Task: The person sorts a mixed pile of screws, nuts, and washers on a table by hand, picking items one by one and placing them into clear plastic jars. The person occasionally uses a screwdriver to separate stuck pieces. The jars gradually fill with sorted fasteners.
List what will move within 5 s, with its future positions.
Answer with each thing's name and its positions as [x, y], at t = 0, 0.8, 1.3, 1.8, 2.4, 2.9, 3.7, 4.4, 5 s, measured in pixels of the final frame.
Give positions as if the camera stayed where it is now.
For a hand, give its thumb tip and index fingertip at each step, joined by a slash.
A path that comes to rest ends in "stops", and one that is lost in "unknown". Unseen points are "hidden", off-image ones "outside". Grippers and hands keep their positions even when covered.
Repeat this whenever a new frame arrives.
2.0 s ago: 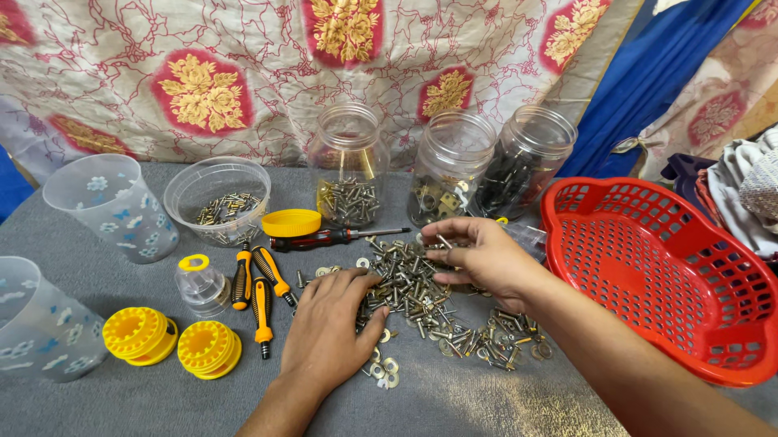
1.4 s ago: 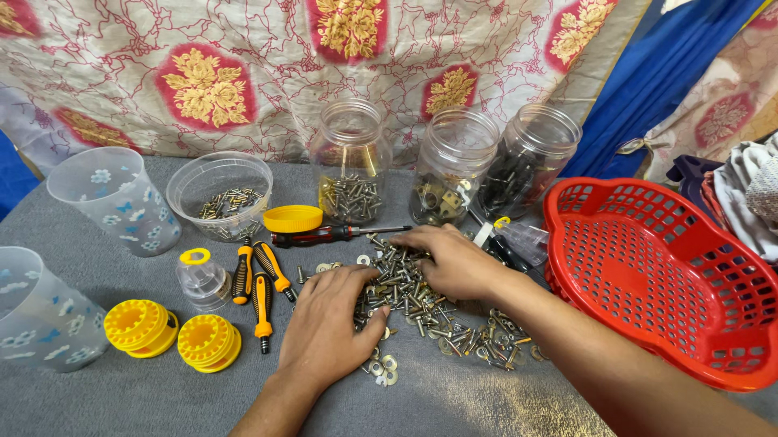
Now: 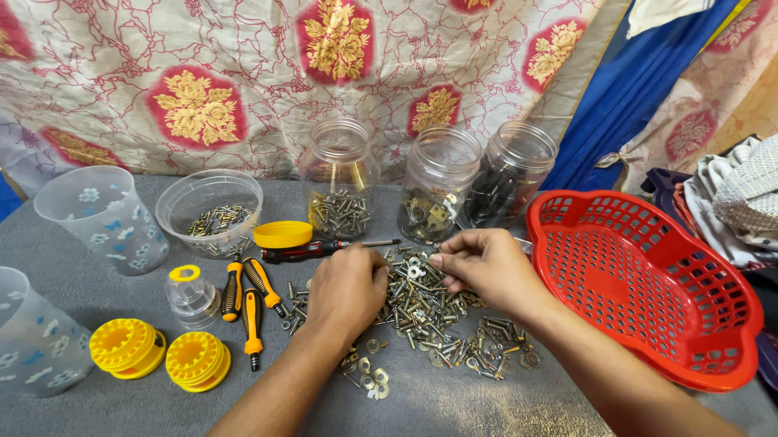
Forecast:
few silver screws: [435, 251] [354, 103] [369, 94] hidden hidden hidden hidden hidden hidden
small bunch of screws: hidden hidden hidden hidden hidden [372, 266] [374, 264] [381, 255] [336, 125]
left hand: [381, 271]/[381, 267] [290, 214]/[289, 204] [323, 113]/[311, 105] [293, 191]/[290, 184] [361, 290]/[361, 269] [361, 293]/[358, 273] [363, 291]/[359, 271] [376, 247]/[372, 241] [345, 128]/[339, 114]
right hand: [434, 259]/[435, 259] [349, 115]/[356, 115] [361, 105]/[369, 107] [370, 145]/[371, 143] [406, 264]/[402, 247] [378, 275]/[375, 259] [382, 269]/[382, 257] [390, 261]/[387, 254] [386, 229]/[384, 226]

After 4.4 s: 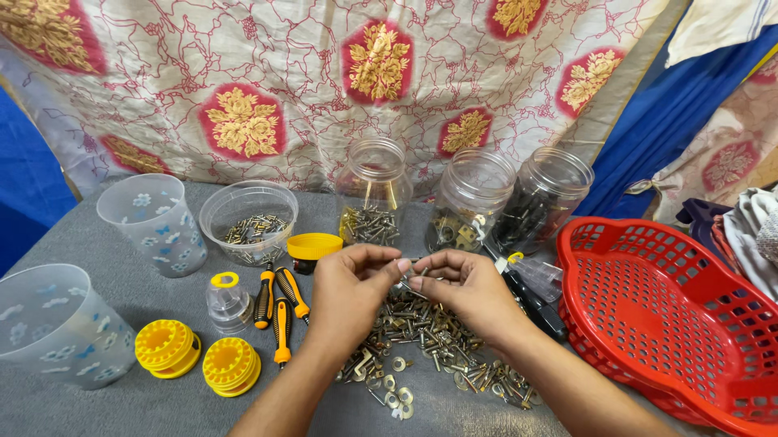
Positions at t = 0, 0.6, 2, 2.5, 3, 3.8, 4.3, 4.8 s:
pile of mixed screws and washers: [425, 336] [425, 336] [416, 318] [423, 316] [434, 329] stops
small bunch of screws: [407, 273] [371, 144] hidden hidden hidden hidden hidden hidden
few silver screws: hidden hidden hidden hidden [447, 268] [440, 265] [435, 263] [428, 260]
left hand: [403, 265]/[399, 258] [380, 147]/[374, 134] [387, 317]/[385, 291] [400, 327]/[384, 289] [401, 327]/[382, 290] [390, 298]/[383, 290] [401, 282]/[401, 283] [390, 293]/[393, 289]
right hand: [417, 279]/[413, 272] [414, 248]/[411, 244] [426, 364]/[427, 294] [444, 331]/[445, 291] [458, 276]/[453, 263] [448, 306]/[449, 291] [442, 276]/[430, 257] [435, 292]/[434, 283]

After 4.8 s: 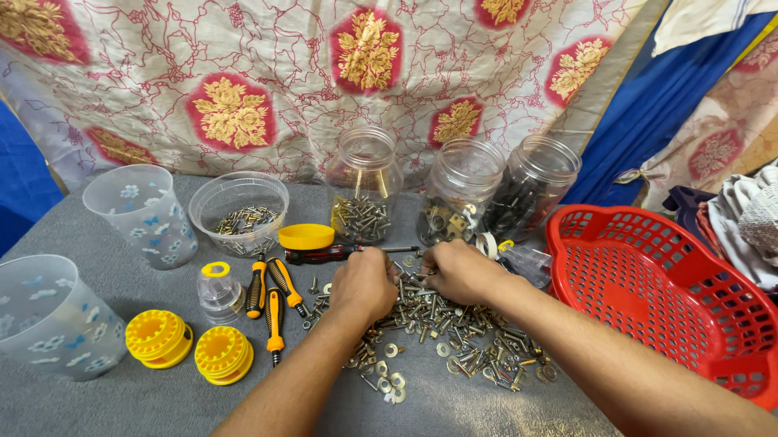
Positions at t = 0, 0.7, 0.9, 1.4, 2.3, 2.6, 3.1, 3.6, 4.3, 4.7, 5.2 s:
few silver screws: [423, 249] [413, 244] [418, 240] [424, 143] [377, 127] hidden hidden hidden hidden hidden hidden
left hand: [386, 283]/[389, 279] [408, 242]/[409, 242] [413, 240]/[415, 239] [382, 104]/[380, 101] [359, 133]/[363, 125] [340, 136]/[348, 115] [345, 255]/[349, 244] [327, 273]/[331, 261] [411, 304]/[397, 281] [400, 302]/[396, 293] [387, 282]/[388, 273]
right hand: [431, 282]/[430, 273] [425, 250]/[419, 248] [425, 247]/[423, 249] [429, 144]/[426, 149] [389, 124]/[381, 115] [405, 140]/[395, 129] [435, 264]/[423, 248] [434, 274]/[428, 259] [429, 277]/[419, 269] [427, 293]/[426, 285] [424, 280]/[418, 263]

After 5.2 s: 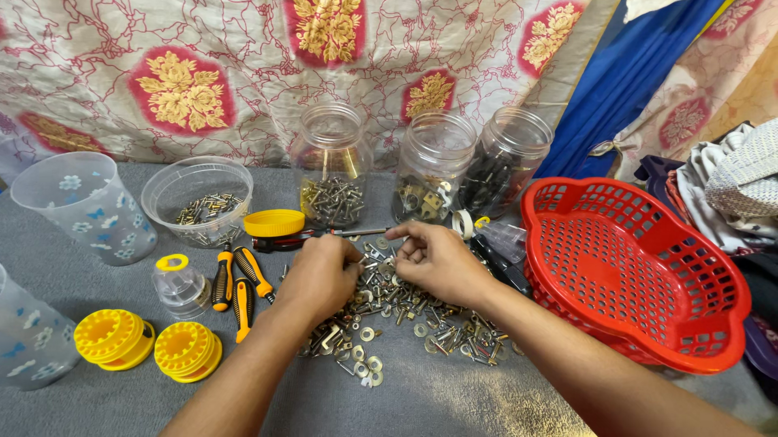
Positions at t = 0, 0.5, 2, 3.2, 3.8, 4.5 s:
handful of screws: hidden hidden [422, 256] [423, 245] [372, 244] [347, 97]
left hand: [358, 268]/[359, 259] [355, 255]/[350, 244] [409, 258]/[422, 257] [390, 237]/[405, 231] [364, 213]/[383, 219] [338, 62]/[362, 59]
right hand: [395, 264]/[388, 247] [384, 288]/[378, 273] [444, 247]/[441, 248] [432, 210]/[425, 215] [424, 220]/[409, 204] [452, 210]/[445, 193]

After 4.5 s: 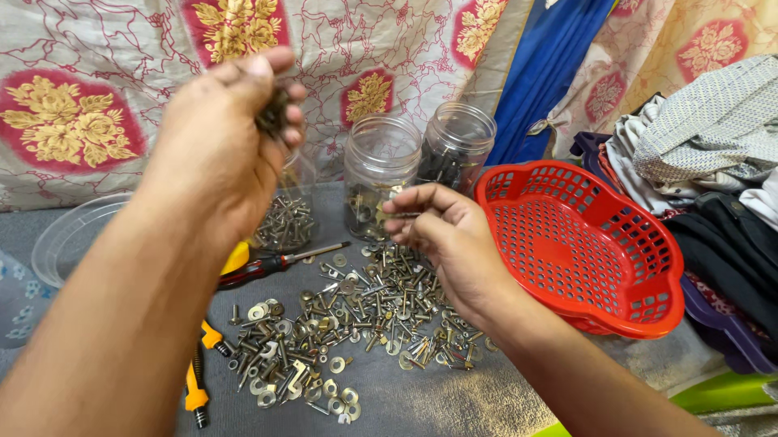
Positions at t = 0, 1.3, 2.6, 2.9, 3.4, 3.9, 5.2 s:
screw with washer: hidden hidden [409, 262] [402, 246] [385, 290] [273, 264] hidden
small metal nut: hidden hidden hidden hidden [386, 287] [279, 129] hidden
left hand: [257, 74]/[285, 68] [343, 314]/[339, 295] [347, 313]/[348, 299] [403, 256]/[399, 245] [377, 285]/[387, 284] [262, 258]/[278, 258] [284, 304]/[275, 279]
right hand: [408, 219]/[397, 202] [401, 276]/[397, 253] [409, 267]/[416, 256] [407, 264]/[407, 252] [395, 291]/[381, 277] [302, 130]/[290, 127] [409, 270]/[396, 252]

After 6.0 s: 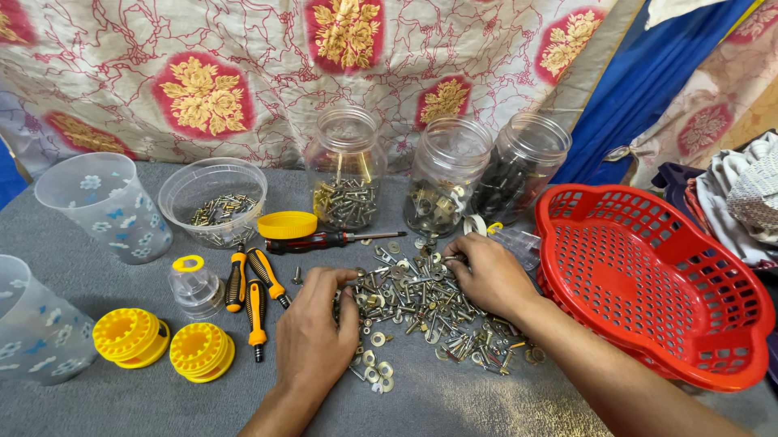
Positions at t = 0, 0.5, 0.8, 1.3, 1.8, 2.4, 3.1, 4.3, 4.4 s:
pile of mixed screws and washers: [416, 303] [416, 303] [416, 303] [416, 303] [416, 303] [416, 303] [416, 303] [421, 287] [421, 288]
handful of screws: hidden hidden hidden [376, 279] [380, 283] [388, 245] [354, 242] hidden hidden
left hand: [347, 295]/[351, 276] [350, 296]/[353, 280] [344, 292]/[347, 279] [334, 293]/[337, 281] [361, 300]/[353, 284] [349, 265]/[343, 261] [344, 221]/[360, 213] [422, 313]/[406, 266] [420, 319]/[403, 268]
right hand: [451, 264]/[452, 256] [452, 277]/[454, 270] [448, 278]/[454, 272] [372, 290]/[376, 276] [382, 292]/[388, 278] [394, 248]/[398, 244] [413, 229]/[396, 220] [422, 322]/[429, 266] [419, 315]/[426, 264]

